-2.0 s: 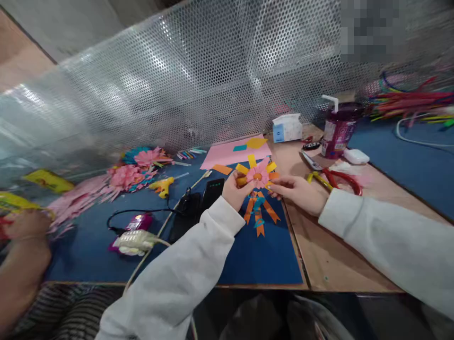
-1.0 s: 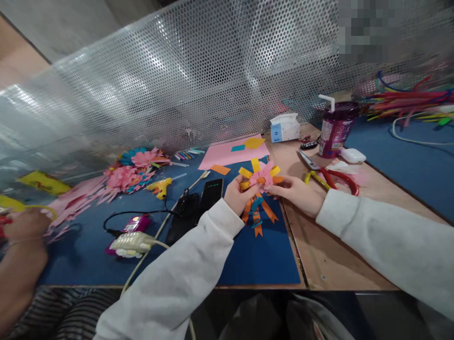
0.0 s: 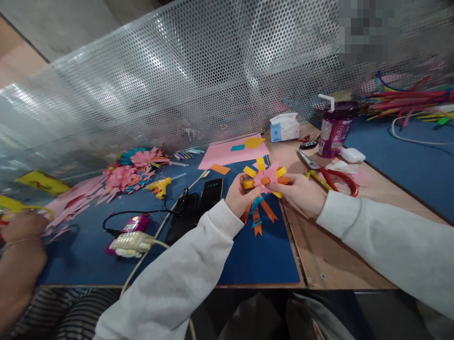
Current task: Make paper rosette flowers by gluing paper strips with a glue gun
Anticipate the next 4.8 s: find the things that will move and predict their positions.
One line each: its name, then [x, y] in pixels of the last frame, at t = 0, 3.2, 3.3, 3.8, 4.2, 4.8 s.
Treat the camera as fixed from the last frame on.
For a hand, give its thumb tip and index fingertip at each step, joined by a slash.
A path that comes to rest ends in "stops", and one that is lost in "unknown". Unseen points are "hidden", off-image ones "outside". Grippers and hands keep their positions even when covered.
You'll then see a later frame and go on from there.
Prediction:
pink and yellow paper flower: [265, 179] [250, 181] stops
yellow glue gun: [159, 186] [161, 178] [166, 173] [229, 113] [237, 112] [236, 106]
left hand: [266, 187]/[253, 179] [172, 177]/[165, 176] unknown

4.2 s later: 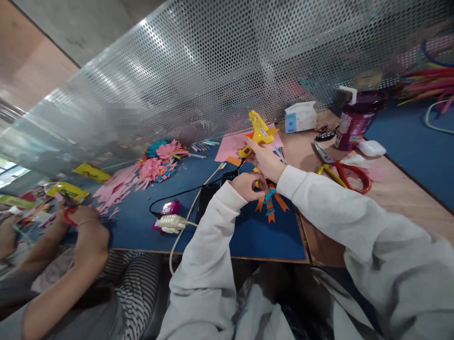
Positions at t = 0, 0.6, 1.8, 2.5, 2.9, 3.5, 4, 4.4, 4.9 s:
yellow glue gun: [260, 130] [259, 129] [240, 137] [241, 137] [242, 138] [242, 138] stops
small teal paper loop: [270, 194] [265, 189] [224, 169] stops
left hand: [269, 192]/[265, 189] [268, 196]/[271, 191] [221, 170]/[224, 160] [222, 170]/[227, 158] stops
right hand: [245, 137]/[245, 143] [244, 138]/[243, 144] [231, 153]/[230, 152] [231, 153]/[231, 153] stops

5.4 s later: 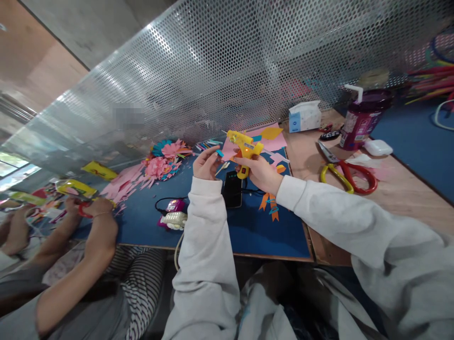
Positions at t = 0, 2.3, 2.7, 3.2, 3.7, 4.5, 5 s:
yellow glue gun: [245, 146] [245, 160] [245, 160] [244, 161] [245, 161] [214, 153] hidden
left hand: [217, 154]/[217, 148] [214, 152]/[213, 145] [214, 152]/[212, 145] [214, 151]/[212, 145] [212, 152]/[211, 145] [191, 149]/[189, 145] [181, 151]/[178, 148]
right hand: [234, 158]/[237, 153] [236, 169]/[241, 169] [238, 170]/[241, 171] [237, 172]/[240, 172] [237, 171]/[239, 172] [202, 155]/[204, 159] unknown

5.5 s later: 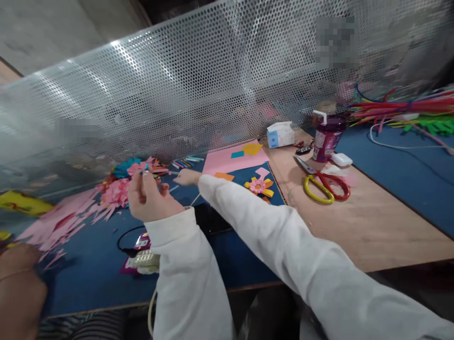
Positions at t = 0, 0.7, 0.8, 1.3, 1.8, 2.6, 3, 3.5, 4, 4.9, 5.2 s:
pink and yellow paper flower: [259, 186] [258, 187] [259, 185] [261, 177] [260, 162] [257, 169] [257, 169] [257, 168] [257, 169] stops
small teal paper loop: hidden [244, 178] [247, 179] [251, 182] [250, 183] [250, 187] stops
left hand: [149, 176]/[139, 170] [247, 180]/[239, 179] [250, 182]/[243, 181] [255, 185]/[247, 183] [251, 184]/[245, 187] [251, 186]/[238, 185] [248, 186]/[238, 185] [246, 186]/[238, 185] [247, 186]/[240, 183] [246, 186]/[241, 183] [243, 181]/[240, 182]

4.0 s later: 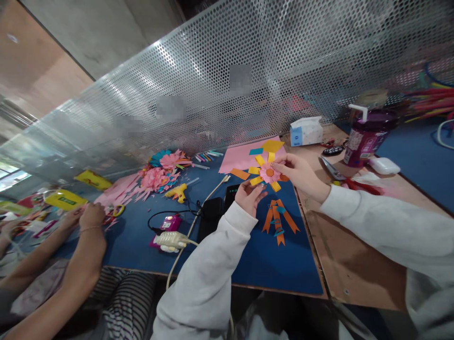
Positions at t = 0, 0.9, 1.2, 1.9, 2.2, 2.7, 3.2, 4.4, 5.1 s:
pink and yellow paper flower: [269, 172] [270, 172] [269, 175] [276, 180] [290, 185] [288, 196] [287, 201] [284, 200] [280, 211]
left hand: [261, 185]/[254, 182] [259, 186]/[255, 182] [256, 180]/[254, 181] [270, 185]/[262, 182] [282, 201]/[272, 185] [283, 198]/[273, 189] [287, 201]/[274, 191] [256, 173]/[263, 179] [279, 195]/[274, 187]
right hand: [271, 164]/[274, 164] [271, 164]/[275, 164] [271, 167]/[274, 167] [276, 172]/[279, 169] [291, 175]/[293, 174] [287, 184]/[286, 182] [287, 187]/[287, 184] [289, 195]/[288, 181] [297, 205]/[293, 197]

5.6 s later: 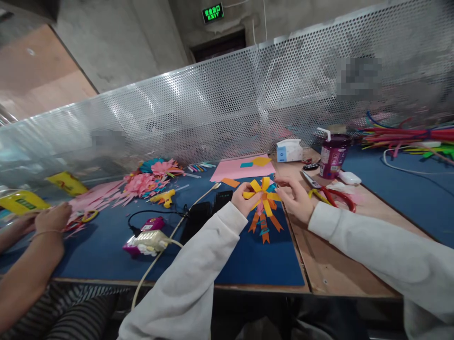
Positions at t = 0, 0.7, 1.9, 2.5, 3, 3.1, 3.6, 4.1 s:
right hand: [277, 190]/[275, 183] [273, 196]/[271, 196] [274, 197]/[272, 198] [274, 198]/[271, 196] [274, 198]/[273, 198] [274, 199]/[272, 198] [272, 197]/[272, 197] [269, 194]/[271, 199]

